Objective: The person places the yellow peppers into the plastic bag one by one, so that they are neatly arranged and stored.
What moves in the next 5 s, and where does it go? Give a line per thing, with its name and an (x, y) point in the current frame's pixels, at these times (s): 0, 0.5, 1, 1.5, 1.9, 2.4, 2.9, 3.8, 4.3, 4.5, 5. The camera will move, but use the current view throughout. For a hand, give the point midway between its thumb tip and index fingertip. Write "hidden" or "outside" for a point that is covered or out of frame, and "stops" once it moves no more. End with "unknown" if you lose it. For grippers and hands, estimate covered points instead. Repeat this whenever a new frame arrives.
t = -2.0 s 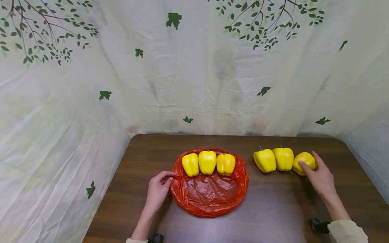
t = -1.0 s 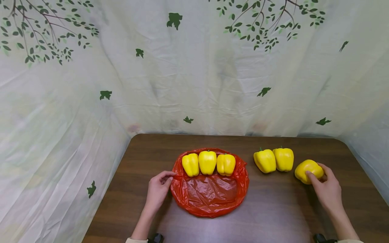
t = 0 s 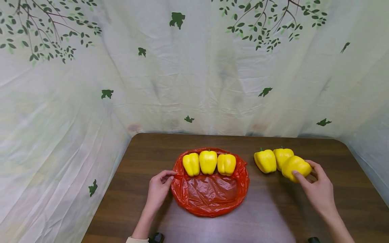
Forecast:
yellow bell pepper: (296, 169) (282, 168) (269, 169) (256, 170) (246, 171) (231, 177) (219, 184) (199, 190) (191, 190) stops
right hand: (294, 165) (279, 165) (265, 165) (251, 166) (240, 167) (225, 174) (212, 181) (192, 186) (187, 185) (185, 186) (187, 183)

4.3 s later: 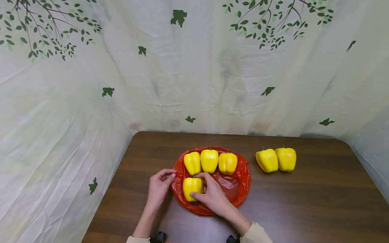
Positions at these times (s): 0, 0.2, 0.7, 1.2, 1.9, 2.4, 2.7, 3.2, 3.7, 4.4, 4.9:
right hand: (188, 184) (187, 185) (188, 181) (200, 180) (224, 179) (248, 174) (262, 171) (280, 160) (286, 152) (285, 148) (283, 150)

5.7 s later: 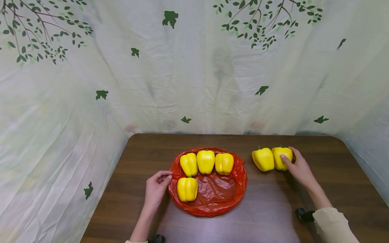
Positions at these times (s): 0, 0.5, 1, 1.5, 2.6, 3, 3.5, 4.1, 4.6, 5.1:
yellow bell pepper: (282, 159) (285, 160) (288, 157) (280, 155) (252, 164) (242, 168) (231, 173) (217, 182) (210, 187) (208, 188)
right hand: (280, 151) (284, 153) (288, 152) (280, 151) (252, 159) (241, 163) (230, 168) (215, 176) (207, 181) (203, 181)

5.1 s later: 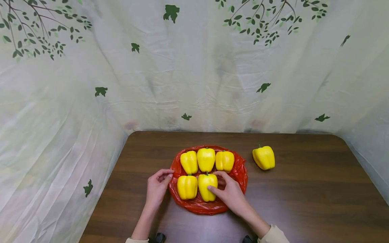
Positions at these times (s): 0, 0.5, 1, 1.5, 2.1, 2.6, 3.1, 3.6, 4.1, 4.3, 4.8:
right hand: (204, 179) (202, 179) (204, 179) (223, 168) (248, 158) (257, 149) (258, 148) (260, 150) (262, 152) (261, 154) (261, 157)

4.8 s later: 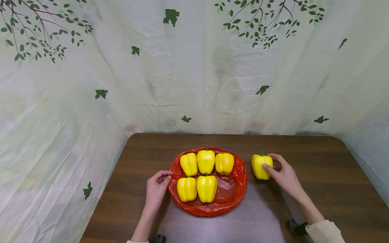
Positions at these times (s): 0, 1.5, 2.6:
yellow bell pepper: (262, 167) (236, 178) (227, 187)
right hand: (260, 159) (234, 171) (221, 181)

